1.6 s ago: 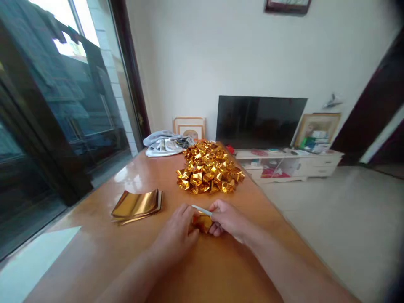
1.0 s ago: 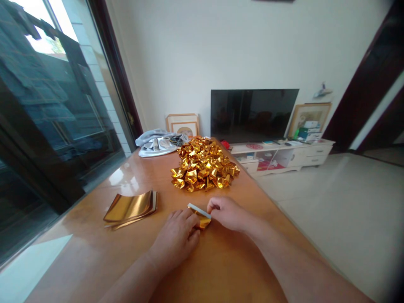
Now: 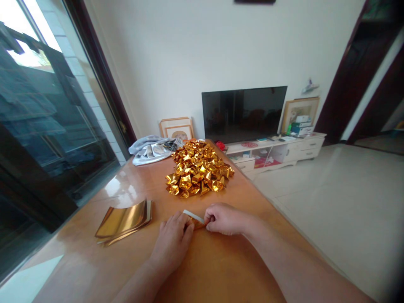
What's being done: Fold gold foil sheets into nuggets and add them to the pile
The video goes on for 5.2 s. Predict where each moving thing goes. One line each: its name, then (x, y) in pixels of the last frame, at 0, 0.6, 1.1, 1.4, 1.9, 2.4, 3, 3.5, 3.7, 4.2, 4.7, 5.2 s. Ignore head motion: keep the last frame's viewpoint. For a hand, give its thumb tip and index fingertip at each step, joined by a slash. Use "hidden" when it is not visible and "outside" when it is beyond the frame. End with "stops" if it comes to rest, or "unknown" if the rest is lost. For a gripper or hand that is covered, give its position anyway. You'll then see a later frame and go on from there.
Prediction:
left hand: (191, 224)/(191, 230) (191, 224)/(191, 228) (191, 225)/(191, 229) (192, 225)/(192, 228) (191, 226)/(197, 228) (189, 228)/(197, 228) (186, 230)/(200, 226) (187, 230)/(199, 228) stops
right hand: (212, 228)/(207, 229) (205, 225)/(209, 227) (205, 224)/(207, 222) (205, 224)/(208, 223) (208, 223)/(208, 223) (206, 230)/(202, 232) (200, 241)/(199, 240) (192, 245)/(184, 238) (196, 246)/(184, 236) (208, 239)/(205, 239) (214, 233)/(212, 236) (212, 218)/(214, 225)

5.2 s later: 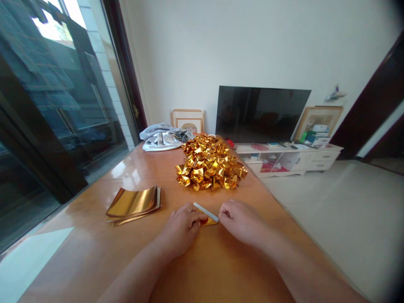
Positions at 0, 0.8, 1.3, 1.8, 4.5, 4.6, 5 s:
left hand: (199, 222)/(209, 224) (196, 222)/(204, 218) (200, 220)/(204, 224) (200, 221)/(204, 224) unknown
right hand: (224, 214)/(226, 221) (219, 223)/(218, 226) (218, 219)/(218, 224) (211, 217)/(214, 218) (211, 214)/(206, 213) (211, 214)/(207, 214) (211, 205)/(211, 213)

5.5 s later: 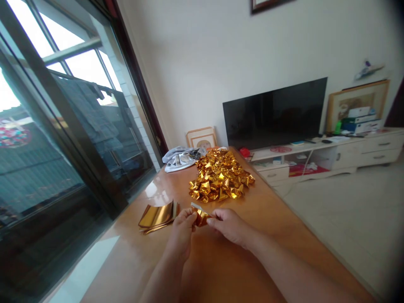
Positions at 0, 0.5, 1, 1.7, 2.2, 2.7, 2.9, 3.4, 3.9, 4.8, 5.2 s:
left hand: (199, 213)/(199, 216) (208, 218)/(209, 222) (208, 218)/(208, 222) (203, 213)/(207, 217) (201, 211)/(202, 219) (201, 211)/(202, 221) (200, 211)/(203, 218) (205, 213)/(206, 220) (203, 212)/(206, 218) (208, 215)/(210, 221) (205, 214)/(207, 220)
right hand: (208, 222)/(211, 227) (210, 217)/(214, 225) (212, 214)/(213, 225) (210, 216)/(214, 228) (211, 219)/(216, 228) (212, 219)/(216, 229) (211, 218)/(215, 229) (211, 219)/(215, 229) (212, 218)/(213, 229) (212, 217)/(215, 228) (214, 222)/(210, 226)

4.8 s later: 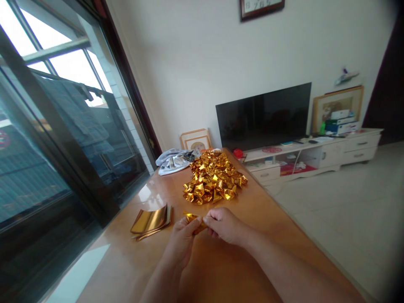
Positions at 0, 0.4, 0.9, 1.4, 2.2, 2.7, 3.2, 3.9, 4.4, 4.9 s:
left hand: (201, 217)/(204, 224) (199, 216)/(201, 222) (202, 218)/(208, 223) (209, 220)/(210, 227) (202, 220)/(203, 224) (200, 218)/(199, 219) (199, 220)/(200, 222) (194, 219)/(198, 227) (190, 215)/(198, 219) (195, 216)/(197, 224)
right hand: (206, 219)/(209, 230) (207, 224)/(204, 228) (213, 218)/(212, 222) (208, 220)/(203, 213) (206, 219)/(201, 223) (205, 219)/(205, 225) (205, 219)/(204, 227) (204, 222)/(204, 229) (204, 221)/(206, 228) (207, 223)/(209, 229)

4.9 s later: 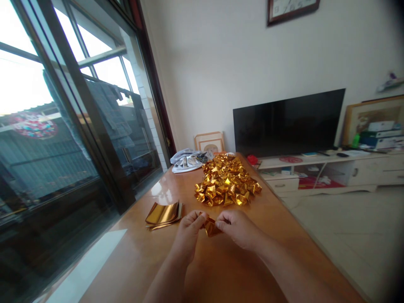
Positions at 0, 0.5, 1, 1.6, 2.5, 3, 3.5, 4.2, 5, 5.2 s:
partly folded gold foil sheet: (211, 226) (211, 226) (208, 224) (207, 223) (208, 226) (208, 228) (212, 230) (216, 232) (219, 230) (219, 229)

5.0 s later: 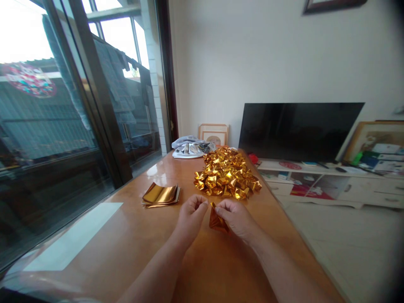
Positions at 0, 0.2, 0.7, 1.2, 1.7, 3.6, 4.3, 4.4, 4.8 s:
partly folded gold foil sheet: (217, 218) (217, 217) (216, 216) (215, 218) (215, 221) (213, 216) (213, 216) (211, 214) (210, 210)
right hand: (216, 208)/(220, 214) (217, 207)/(220, 213) (216, 208)/(216, 214) (216, 209)/(218, 216) (215, 211)/(219, 218) (221, 213)/(223, 216) (224, 202)/(221, 208) (225, 201)/(222, 205) (221, 204)/(218, 207)

